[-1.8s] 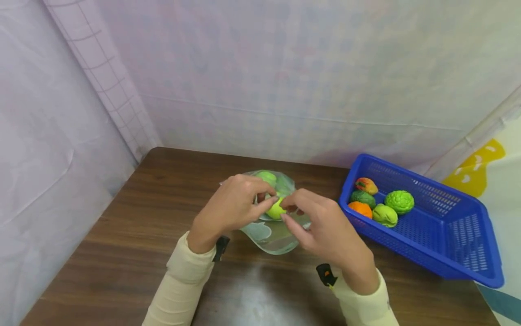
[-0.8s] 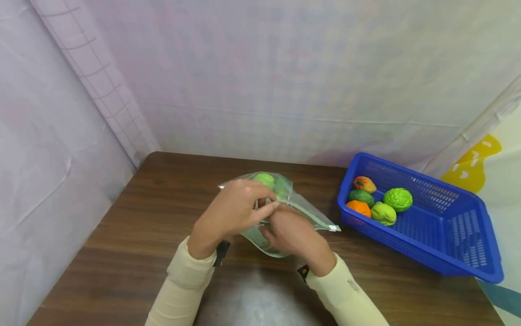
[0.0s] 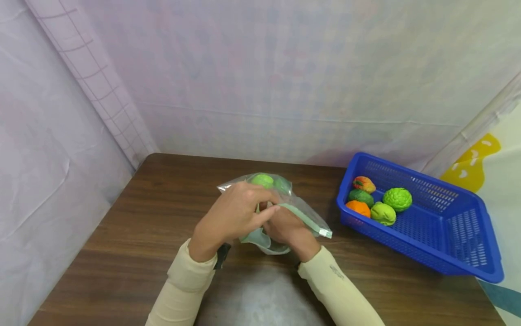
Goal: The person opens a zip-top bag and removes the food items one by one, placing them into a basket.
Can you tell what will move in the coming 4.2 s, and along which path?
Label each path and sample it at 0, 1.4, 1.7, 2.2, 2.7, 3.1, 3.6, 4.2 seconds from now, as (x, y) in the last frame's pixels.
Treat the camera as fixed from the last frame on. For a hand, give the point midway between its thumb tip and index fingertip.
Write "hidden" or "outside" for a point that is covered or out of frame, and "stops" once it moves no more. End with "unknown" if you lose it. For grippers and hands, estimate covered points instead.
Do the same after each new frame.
clear zip-top bag: (279, 205) (281, 206) (281, 206) (281, 207) (281, 206) (281, 207) (279, 210) (278, 216)
smooth elongated light green gourd: hidden (267, 221) (265, 225) (266, 233) (269, 238) (273, 240) (284, 239) (322, 228)
right hand: (260, 214) (264, 224) (265, 227) (263, 227) (261, 236) (263, 240) (274, 239) (308, 228)

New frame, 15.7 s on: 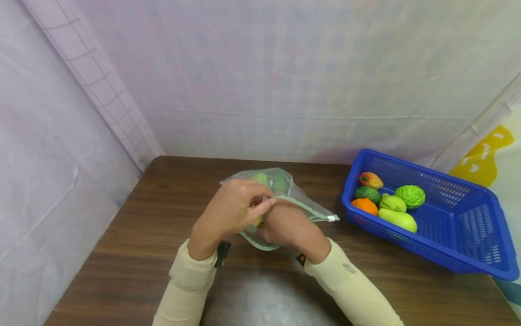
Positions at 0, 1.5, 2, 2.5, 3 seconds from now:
pale yellow egg-shaped vegetable: (260, 221) (276, 233) (287, 237) (298, 234) hidden
right hand: (257, 221) (268, 238) (278, 246) (287, 242) unknown

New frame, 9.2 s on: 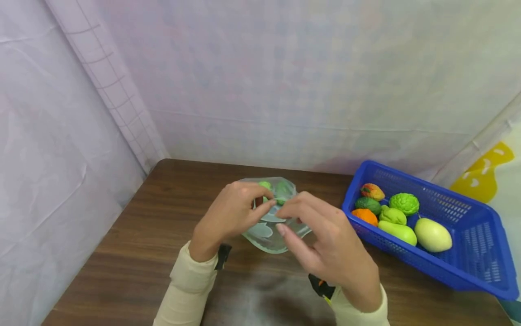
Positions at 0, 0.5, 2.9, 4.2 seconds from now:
clear zip-top bag: (276, 213) (286, 206) stops
left hand: (272, 202) (272, 202) (288, 219) (287, 215)
right hand: (275, 222) (260, 224) unknown

